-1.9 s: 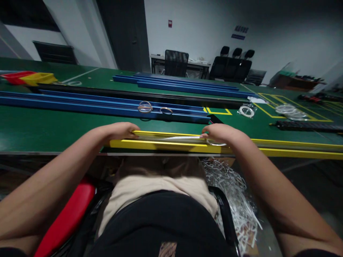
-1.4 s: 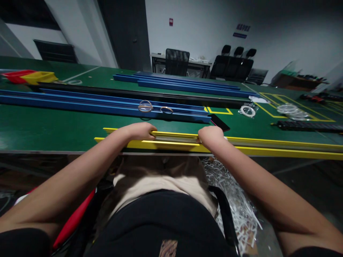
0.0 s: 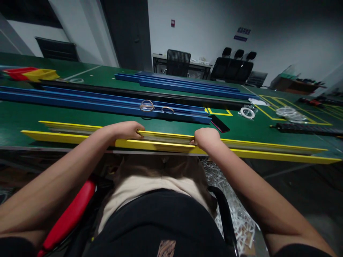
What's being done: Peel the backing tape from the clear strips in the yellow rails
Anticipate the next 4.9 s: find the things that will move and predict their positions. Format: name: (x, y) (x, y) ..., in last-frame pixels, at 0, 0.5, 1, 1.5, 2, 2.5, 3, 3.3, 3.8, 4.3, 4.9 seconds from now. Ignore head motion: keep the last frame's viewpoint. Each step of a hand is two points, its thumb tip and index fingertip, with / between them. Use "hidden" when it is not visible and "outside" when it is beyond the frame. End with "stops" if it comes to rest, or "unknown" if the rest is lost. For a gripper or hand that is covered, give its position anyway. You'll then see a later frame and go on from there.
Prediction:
long yellow rail: (174, 142) (172, 142) (152, 140) (121, 135) (122, 135) (122, 136) (93, 131) (88, 130) (90, 131) (93, 131) (68, 129)
thin white tape roll: (210, 141) (210, 142) (210, 143) hidden hidden hidden (194, 138) hidden hidden hidden hidden
left hand: (143, 138)/(139, 137) (185, 143)/(184, 141) (183, 140)/(181, 140) (145, 135)/(140, 135) (176, 140)/(174, 138) (189, 140)/(187, 139) (151, 136)/(146, 135) (150, 136)/(145, 136) (179, 140)/(179, 139) (186, 140)/(185, 139) (151, 137)/(147, 135)
right hand: (191, 143)/(198, 139) (193, 141)/(197, 138) (201, 138)/(200, 133) (194, 142)/(204, 137) (196, 141)/(201, 137) (196, 141)/(201, 138) (188, 134)/(189, 128) (193, 142)/(202, 138) (196, 141)/(199, 137) (195, 138)/(198, 137) (193, 140)/(199, 137)

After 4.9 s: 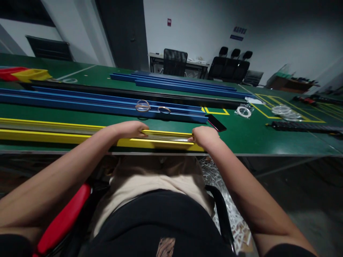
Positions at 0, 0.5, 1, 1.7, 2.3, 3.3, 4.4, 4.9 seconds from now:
long yellow rail: (58, 131) (59, 132) (67, 132) (38, 132) (27, 132) (29, 133) (11, 135) (21, 134)
thin white tape roll: hidden hidden hidden (196, 140) (197, 135) hidden (197, 132) (195, 132)
left hand: (147, 137)/(143, 136) (170, 140)/(169, 137) (186, 140)/(185, 139) (153, 137)/(149, 136) (154, 137)/(153, 135) (178, 138)/(175, 137) stops
right hand: (189, 140)/(196, 137) (190, 138)/(192, 136) (193, 136)/(193, 136) (188, 138)/(189, 131) (188, 139)/(188, 136) (187, 138)/(188, 137) (194, 132)/(195, 128) (193, 133)/(195, 131)

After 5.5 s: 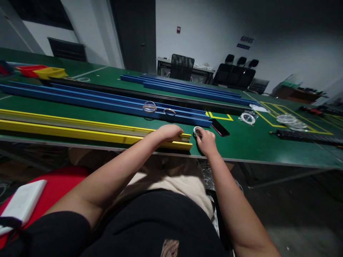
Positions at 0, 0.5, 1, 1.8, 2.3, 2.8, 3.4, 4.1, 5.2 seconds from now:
long yellow rail: (43, 124) (41, 123) (36, 122) (38, 124) (26, 124) (78, 129) (167, 139) (234, 149) (283, 152)
thin white tape roll: (199, 132) (200, 132) (192, 114) (188, 114) stops
left hand: (181, 140)/(179, 138) (182, 140)/(179, 138) (181, 140)/(180, 138) (176, 137)/(178, 136) (150, 143)/(152, 128) (184, 145)/(175, 135) (152, 141)/(154, 128) (158, 144)/(161, 127) (161, 142)/(161, 129)
right hand: (198, 136)/(196, 130) (197, 134)/(198, 135) (192, 119)/(191, 119) (174, 125)/(177, 130) (204, 130)/(205, 135) (201, 137)/(199, 140) (237, 140)/(234, 142) (208, 135)/(207, 139) (221, 136)/(220, 142)

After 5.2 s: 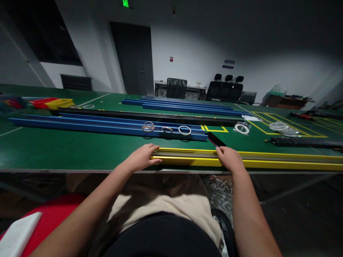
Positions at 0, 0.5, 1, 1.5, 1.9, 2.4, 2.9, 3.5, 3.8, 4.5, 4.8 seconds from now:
long yellow rail: (273, 160) (265, 158) (253, 155) (242, 153) (239, 153) (238, 154) (237, 153) stops
left hand: (159, 160)/(160, 148) (174, 162)/(172, 149) (161, 155)/(160, 155) (166, 161)/(165, 156) stops
right hand: (216, 148)/(217, 154) (191, 151)/(190, 151) stops

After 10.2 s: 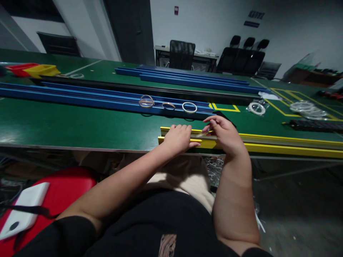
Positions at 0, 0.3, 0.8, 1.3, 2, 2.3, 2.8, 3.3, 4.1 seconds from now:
long yellow rail: (287, 146) (286, 146) (253, 145) (255, 144) (237, 144) (217, 143) (220, 144) (215, 142) (164, 138)
thin white backing strip: (202, 134) (204, 135) (194, 130) (202, 135) (200, 135) (195, 135) (197, 134) (204, 136) (193, 136)
left hand: (199, 145)/(190, 132) (191, 146)/(182, 133) (144, 139)/(143, 124) (191, 145)/(188, 115) (174, 143)/(169, 130) (151, 140)/(148, 126) (157, 140)/(156, 123) (198, 148)/(189, 129) (126, 139)/(124, 123)
right hand: (210, 118)/(205, 121) (208, 126)/(209, 129) (205, 130)/(200, 131) (211, 130)/(207, 126) (215, 135)/(202, 127) (208, 134)/(206, 133) (210, 131)/(202, 128) (211, 131)/(205, 126) (205, 132)/(209, 133)

